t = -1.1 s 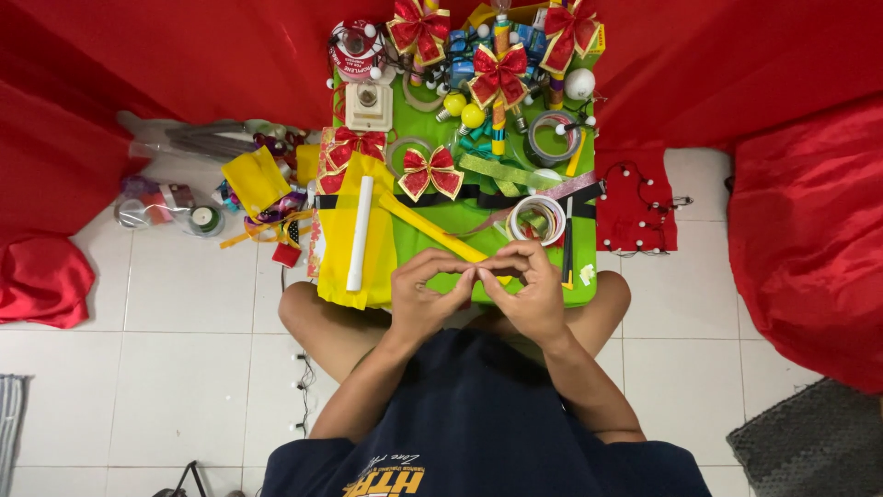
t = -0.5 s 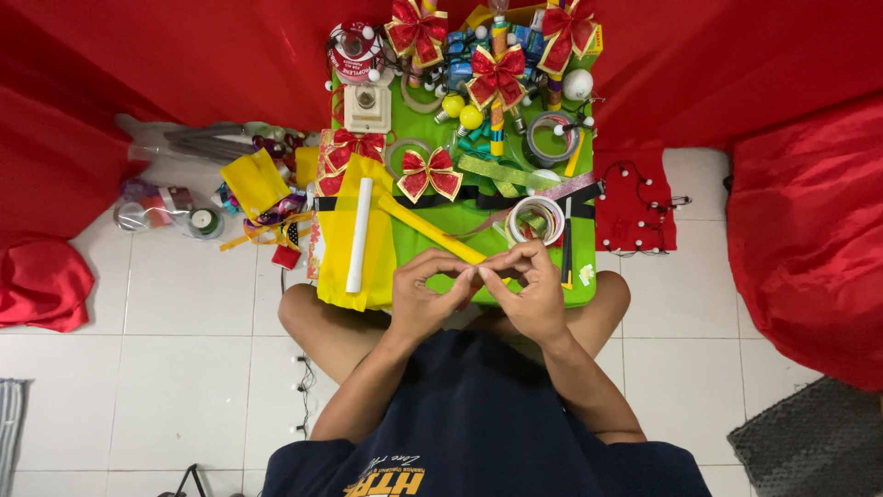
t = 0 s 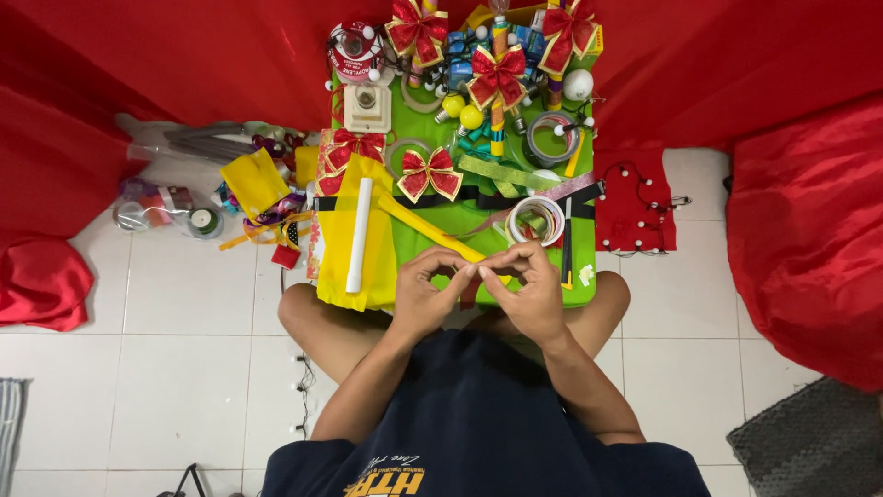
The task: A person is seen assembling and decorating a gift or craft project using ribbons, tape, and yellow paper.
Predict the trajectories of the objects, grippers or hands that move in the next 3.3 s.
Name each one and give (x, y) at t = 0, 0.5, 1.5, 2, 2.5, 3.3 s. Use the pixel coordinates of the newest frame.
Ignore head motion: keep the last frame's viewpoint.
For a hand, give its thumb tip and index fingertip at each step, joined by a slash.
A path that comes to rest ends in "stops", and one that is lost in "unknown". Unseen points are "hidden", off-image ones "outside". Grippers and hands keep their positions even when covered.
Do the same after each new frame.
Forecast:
small piece of double-sided tape: (477, 265) (477, 267) (493, 272) (492, 285) (487, 286) (483, 292)
left hand: (474, 268)/(471, 266) (474, 273)/(470, 269) (476, 280)/(467, 257) (487, 295)/(477, 270) (478, 294)/(466, 272) (479, 302)/(465, 283)
right hand: (480, 270)/(504, 262) (481, 275)/(498, 259) (498, 286)/(510, 269) (495, 288)/(503, 283) (492, 300)/(493, 294) (487, 299)/(482, 289)

